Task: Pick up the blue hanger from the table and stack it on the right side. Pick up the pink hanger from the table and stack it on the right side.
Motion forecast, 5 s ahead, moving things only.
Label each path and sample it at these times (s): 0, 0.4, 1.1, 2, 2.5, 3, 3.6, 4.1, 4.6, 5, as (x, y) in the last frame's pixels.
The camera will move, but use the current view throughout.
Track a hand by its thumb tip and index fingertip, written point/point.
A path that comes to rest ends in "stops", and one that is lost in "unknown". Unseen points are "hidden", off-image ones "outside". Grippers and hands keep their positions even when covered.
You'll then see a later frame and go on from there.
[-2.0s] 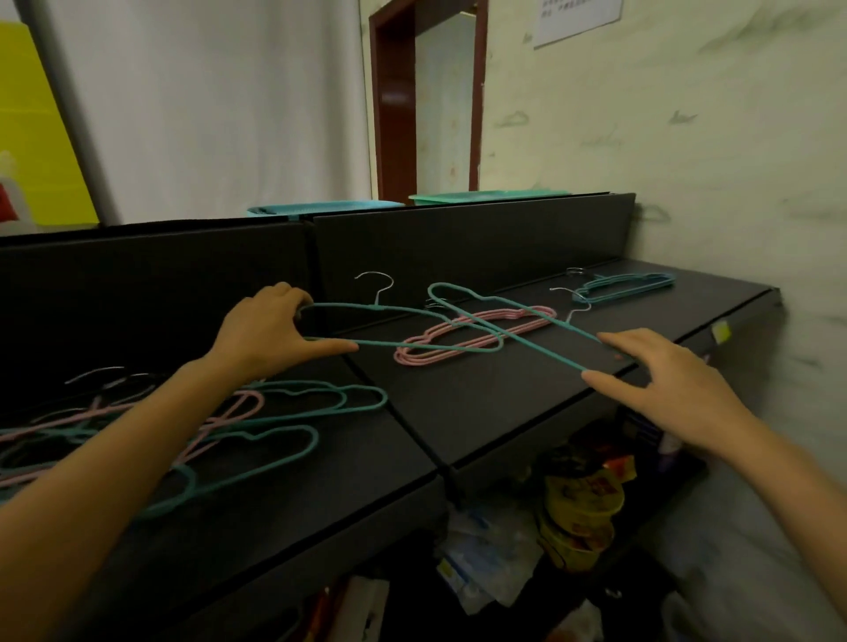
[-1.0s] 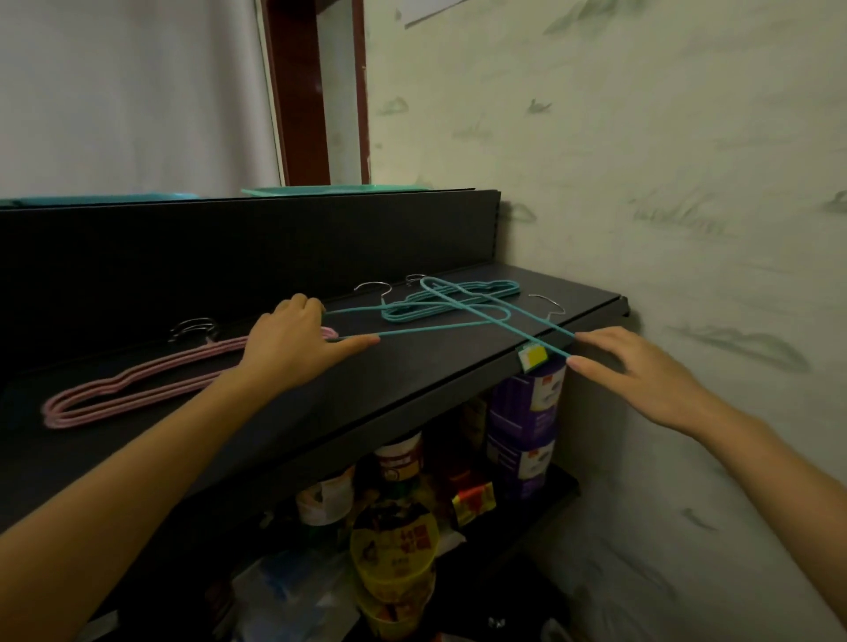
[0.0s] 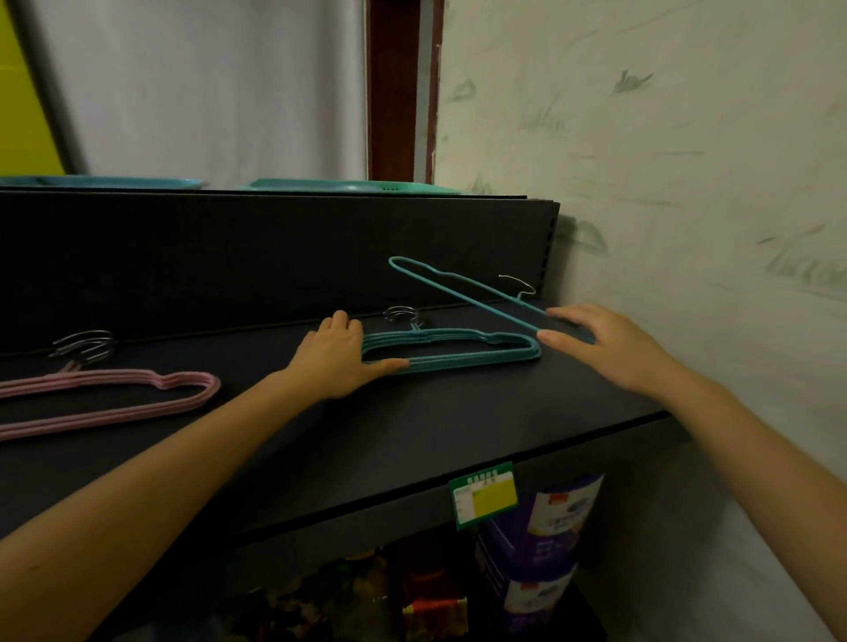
teal-blue hanger: (437, 348) (432, 351) (419, 354) hidden hidden hidden hidden hidden hidden hidden
teal-blue hanger: (487, 299) (451, 314) (425, 347) (260, 372) stops
left hand: (408, 359)/(360, 335) (394, 365)/(353, 330) (243, 370)/(228, 336) unknown
right hand: (541, 332)/(540, 307) (499, 334)/(486, 306) (451, 356)/(432, 314) outside unknown

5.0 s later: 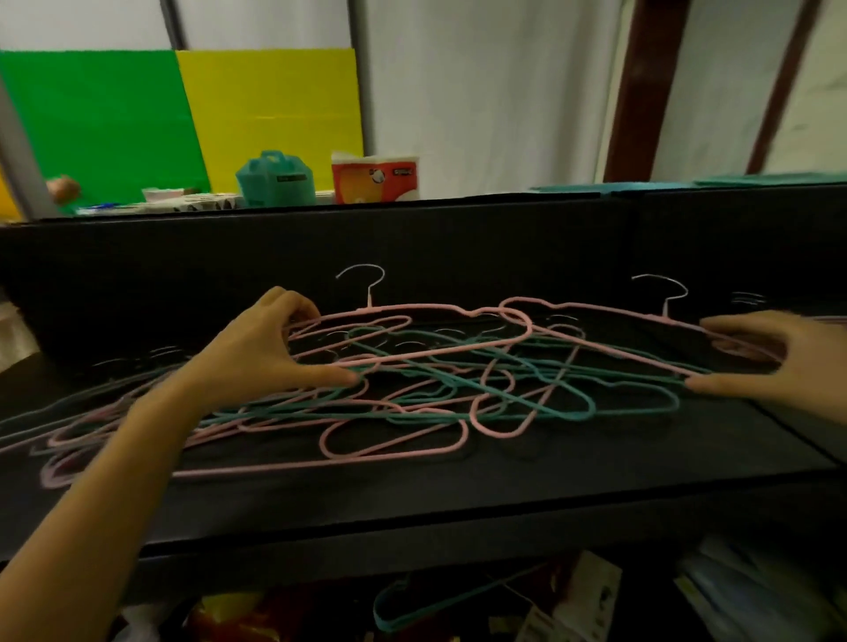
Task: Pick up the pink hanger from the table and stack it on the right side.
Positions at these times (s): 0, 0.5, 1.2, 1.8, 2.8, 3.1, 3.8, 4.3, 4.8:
pink hanger: (644, 339) outside outside outside (779, 329) (758, 339) (803, 332) stops
pink hanger: (394, 335) (685, 347) outside outside (845, 335) (845, 335) hidden hidden hidden
left hand: (352, 379)/(330, 313) (674, 384)/(593, 319) outside/(795, 343) outside/(781, 308) (778, 337)/(740, 319) (786, 321)/(759, 311) (795, 416)/(742, 402) (618, 604)/(547, 562) (327, 612)/(286, 573)
right hand: (716, 399)/(683, 320) outside outside outside outside outside/(843, 303) outside/(816, 343) (681, 448)/(625, 402) (470, 415)/(441, 375)

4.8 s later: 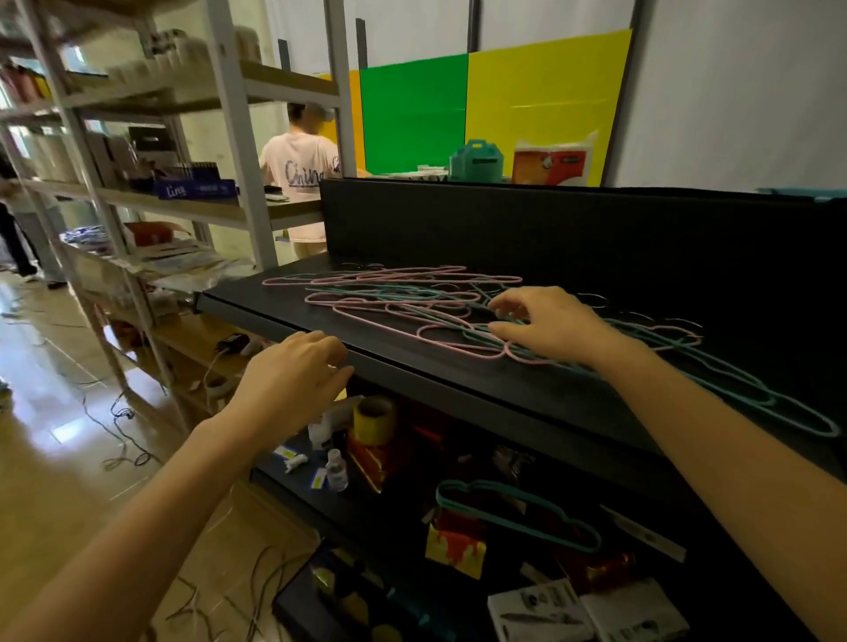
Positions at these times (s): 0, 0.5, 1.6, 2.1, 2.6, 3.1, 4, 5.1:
pink hanger: (390, 275) (390, 275) (367, 233) (389, 228) (535, 283) outside outside outside
pink hanger: hidden (421, 294) (424, 281) (459, 260) (657, 372) outside hidden outside
left hand: (357, 357)/(353, 343) (353, 286)/(347, 276) (346, 245)/(350, 229) (362, 246)/(371, 217) (493, 300)/(510, 252) (786, 433)/(761, 358) outside outside
right hand: (482, 323)/(485, 300) (466, 264)/(474, 249) (434, 287)/(462, 267) (446, 267)/(501, 244) (614, 385)/(742, 367) unknown

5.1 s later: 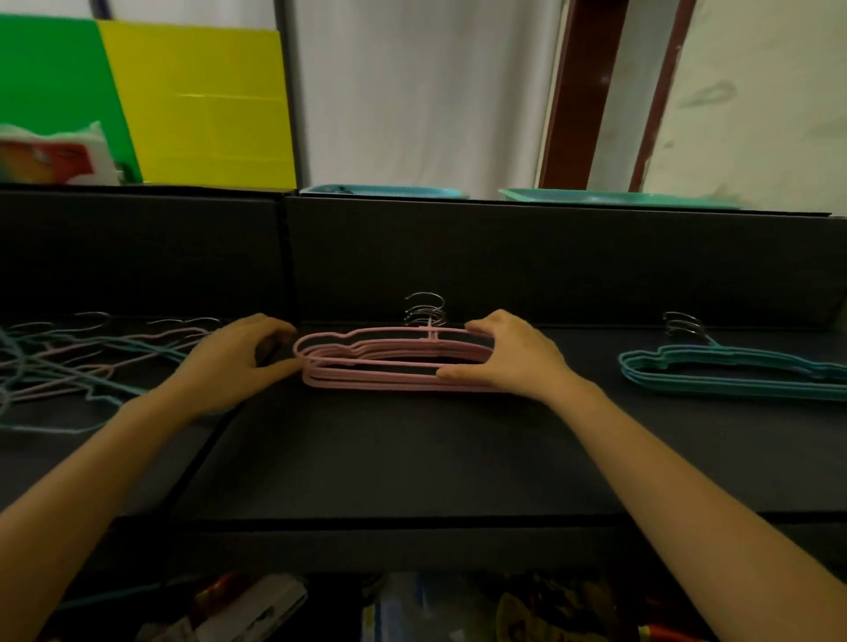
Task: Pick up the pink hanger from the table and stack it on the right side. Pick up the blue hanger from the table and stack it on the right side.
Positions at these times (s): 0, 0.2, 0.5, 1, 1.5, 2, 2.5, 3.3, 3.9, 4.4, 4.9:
pink hanger: (421, 349) (421, 354) (383, 360) stops
teal-blue hanger: hidden hidden hidden (17, 354) (17, 354) (3, 346) (47, 325) outside outside outside outside
left hand: (302, 361)/(298, 324) (293, 357)/(286, 329) (268, 377)/(258, 350) outside outside outside outside outside outside outside outside
right hand: (435, 370)/(463, 318) (431, 379)/(455, 328) (404, 391)/(413, 326) (172, 450)/(179, 390) outside outside/(7, 389) outside/(36, 305) outside outside outside unknown

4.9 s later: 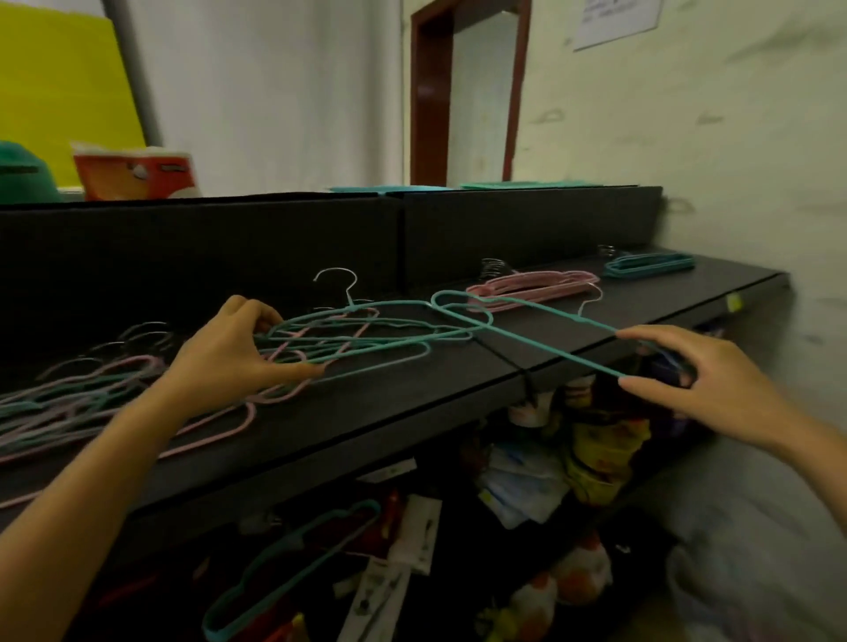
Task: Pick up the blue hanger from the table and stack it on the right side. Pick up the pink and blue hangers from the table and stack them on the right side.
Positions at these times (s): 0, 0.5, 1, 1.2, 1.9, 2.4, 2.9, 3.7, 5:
teal-blue hanger: (559, 334) (717, 322) (728, 271) (724, 257) (717, 230) (696, 232) (671, 249) (692, 247) hidden
teal-blue hanger: (371, 330) (559, 320) (619, 271) (631, 257) (667, 250) (662, 257) (657, 259) hidden hidden
left hand: (324, 369)/(288, 319) (538, 342)/(494, 306) (611, 282)/(575, 257) (622, 266)/(587, 242) (663, 261)/(626, 250) (652, 267)/(622, 256) (629, 264)/(600, 248) (605, 270)/(585, 254) (391, 413)/(347, 403)
right hand: (644, 376)/(612, 327) (798, 365)/(759, 331) (791, 291)/(761, 274) (785, 276)/(759, 260) (753, 243)/(732, 230) (724, 245)/(704, 231) (684, 255)/(662, 241) (643, 256)/(620, 247) (406, 335)/(406, 329)

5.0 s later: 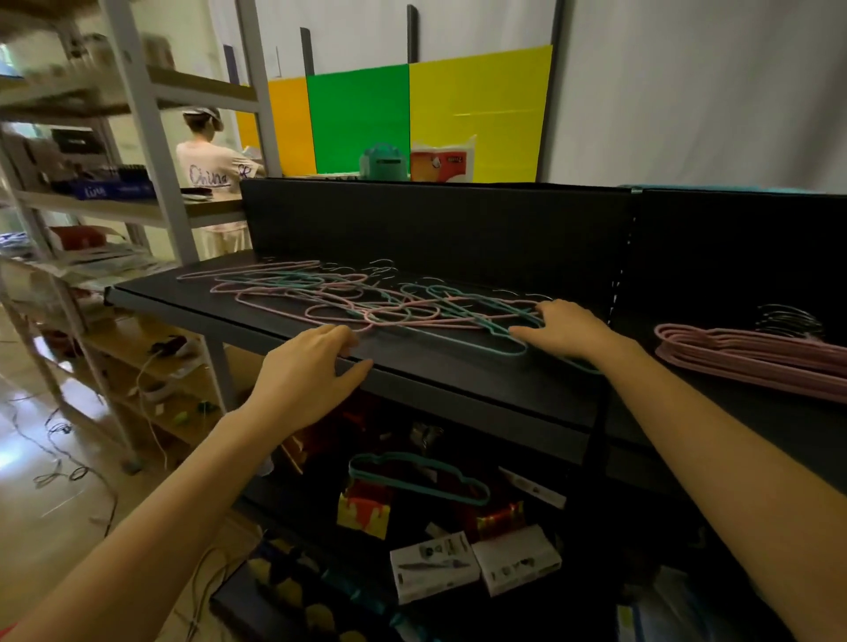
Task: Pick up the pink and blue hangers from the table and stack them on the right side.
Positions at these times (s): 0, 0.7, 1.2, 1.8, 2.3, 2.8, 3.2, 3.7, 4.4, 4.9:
teal-blue hanger: (516, 322) (524, 323) (495, 317) (488, 303) (423, 269) (393, 286) (370, 282) (396, 278) outside outside
pink hanger: (249, 270) (249, 270) (249, 270) (249, 270) (249, 270) (247, 267) (247, 263) (317, 242) (596, 333) (786, 372)
left hand: (377, 352)/(365, 332) (360, 301)/(359, 283) (359, 287)/(364, 271) (316, 272)/(325, 255) (252, 284)/(256, 265) (234, 271)/(227, 261) (229, 270)/(220, 269) (279, 252)/(281, 236) (535, 345)/(534, 308) (752, 389)/(699, 333)
right hand: (504, 329)/(530, 330) (500, 339)/(544, 310) (481, 332)/(533, 314) (483, 316)/(555, 326) (407, 292)/(489, 274) (404, 313)/(444, 282) (377, 308)/(420, 280) (376, 299)/(466, 281) outside unknown

